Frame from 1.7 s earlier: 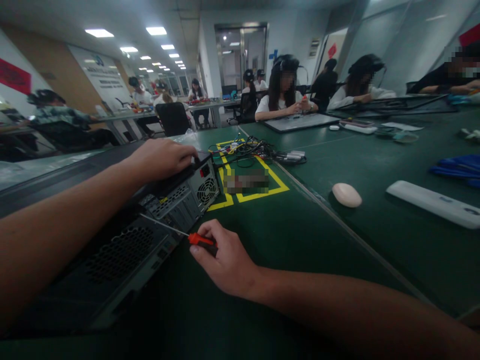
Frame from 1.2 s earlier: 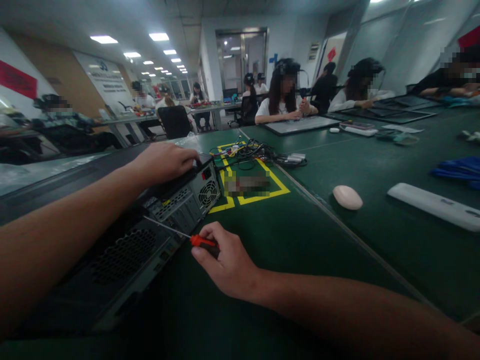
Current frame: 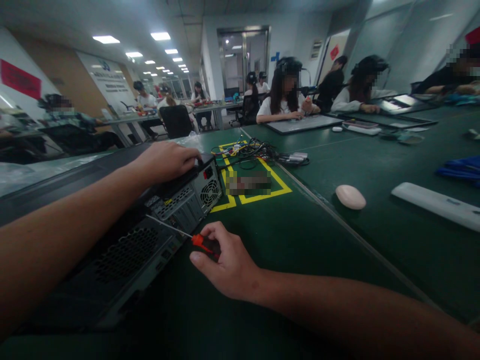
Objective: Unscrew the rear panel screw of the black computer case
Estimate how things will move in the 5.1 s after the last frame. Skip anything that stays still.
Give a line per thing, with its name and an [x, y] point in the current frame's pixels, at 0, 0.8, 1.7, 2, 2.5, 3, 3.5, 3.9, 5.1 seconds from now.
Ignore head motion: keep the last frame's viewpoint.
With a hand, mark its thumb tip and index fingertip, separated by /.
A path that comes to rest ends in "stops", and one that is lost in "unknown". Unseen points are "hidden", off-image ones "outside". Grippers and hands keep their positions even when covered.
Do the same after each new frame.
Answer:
right hand: [191, 254]/[198, 241] [194, 249]/[200, 243] stops

